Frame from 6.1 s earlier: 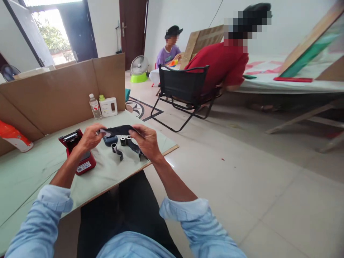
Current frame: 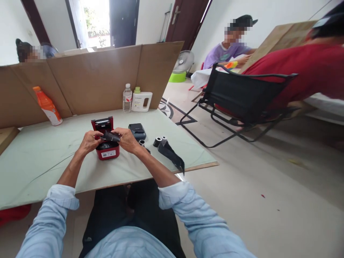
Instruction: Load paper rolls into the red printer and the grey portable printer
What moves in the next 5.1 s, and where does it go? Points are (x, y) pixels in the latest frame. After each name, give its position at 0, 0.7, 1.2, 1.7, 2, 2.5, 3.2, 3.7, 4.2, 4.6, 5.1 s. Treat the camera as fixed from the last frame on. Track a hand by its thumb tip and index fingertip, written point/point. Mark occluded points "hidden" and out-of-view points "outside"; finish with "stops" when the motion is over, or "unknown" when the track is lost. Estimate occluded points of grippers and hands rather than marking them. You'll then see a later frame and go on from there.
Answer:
red printer with black lid: (107, 145) (107, 145) (107, 145) (107, 145) (107, 145) (106, 142) (106, 143) (106, 142) (107, 143) (107, 143) (78, 146)
wide black paper roll: (110, 137) (109, 139) (108, 140) (107, 143) (107, 144) (104, 147) hidden hidden hidden hidden hidden
left hand: (103, 139)/(104, 136) (100, 141)/(103, 143) (102, 141)/(104, 143) (101, 142)/(105, 145) (102, 143)/(107, 145) (94, 129)/(93, 118) (100, 152)/(100, 141) (101, 153)/(99, 139) (102, 153)/(100, 140) (103, 155)/(99, 140) (77, 157)/(69, 142)
right hand: (115, 137)/(108, 137) (114, 139)/(106, 138) (112, 140)/(104, 138) (109, 143)/(104, 141) (109, 142)/(103, 141) (110, 154)/(103, 150) (108, 155)/(105, 144) (113, 153)/(112, 137) (112, 152)/(113, 137) (109, 155)/(116, 136) (82, 158)/(88, 137)

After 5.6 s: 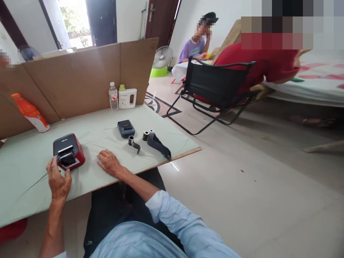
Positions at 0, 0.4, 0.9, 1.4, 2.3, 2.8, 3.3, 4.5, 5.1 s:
grey portable printer: (126, 128) (126, 128) (126, 128) (126, 128) (126, 128) (126, 128) (122, 129) (104, 147) (103, 147)
left hand: (68, 169)/(57, 156) (81, 174)/(80, 168) (80, 175)/(82, 172) (102, 149)/(104, 144) (112, 147)/(114, 142) (119, 142)/(117, 134) (122, 137)/(120, 133) (94, 153)/(94, 141) (94, 153)/(97, 144)
right hand: (97, 163)/(96, 160) (97, 161)/(98, 161) (98, 161)/(98, 161) (100, 157)/(99, 156) (133, 141)/(133, 139) (128, 129)/(133, 124) unknown

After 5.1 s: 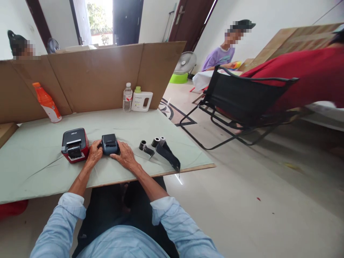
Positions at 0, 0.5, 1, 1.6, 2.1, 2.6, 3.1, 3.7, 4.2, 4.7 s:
left hand: (100, 148)/(104, 140) (101, 149)/(105, 141) (101, 142)/(104, 140) (103, 142)/(103, 135) (102, 143)/(103, 134) (102, 142)/(95, 131) (100, 142)/(98, 134) (103, 144)/(104, 134) stops

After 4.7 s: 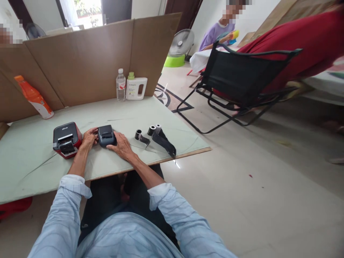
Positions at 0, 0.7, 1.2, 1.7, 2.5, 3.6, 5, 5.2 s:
grey portable printer: (106, 135) (106, 136) (107, 136) (106, 134) (106, 135) (106, 128) stops
thin grey-black paper roll: hidden hidden hidden hidden hidden (106, 131) (123, 137) (136, 136)
left hand: (98, 137)/(98, 127) (99, 136)/(99, 127) (99, 130)/(98, 127) (101, 129)/(101, 122) (104, 134)/(105, 133) (104, 132)/(105, 135) (117, 135)/(125, 134) (129, 135)/(137, 133)
right hand: (107, 146)/(111, 132) (108, 145)/(111, 131) (108, 145)/(110, 132) (108, 146)/(111, 131) (107, 146)/(111, 132) (108, 133)/(104, 129) (128, 145)/(125, 146) (139, 146)/(135, 147)

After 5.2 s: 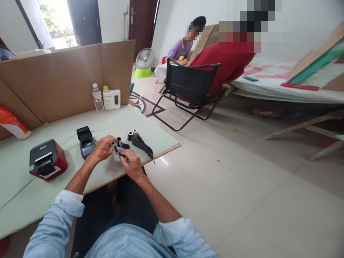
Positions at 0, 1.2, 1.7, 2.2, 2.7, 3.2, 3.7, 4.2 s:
small black paper roll: (119, 142) hidden hidden (118, 137) (118, 144) (118, 152) (114, 162) (89, 146)
thin grey-black paper roll: (116, 147) (124, 138) stops
left hand: (111, 146)/(118, 144) (118, 135)/(124, 133) (120, 136)/(125, 133) (119, 140)/(124, 133) (114, 144)/(120, 142) (114, 152)/(118, 150) (109, 165)/(114, 163) (83, 149)/(87, 145)
right hand: (121, 156)/(118, 157) (129, 142)/(126, 144) (129, 143)/(126, 142) (128, 146)/(126, 149) (128, 150)/(127, 146) (120, 159)/(120, 151) (117, 158)/(119, 165) (96, 147)/(93, 149)

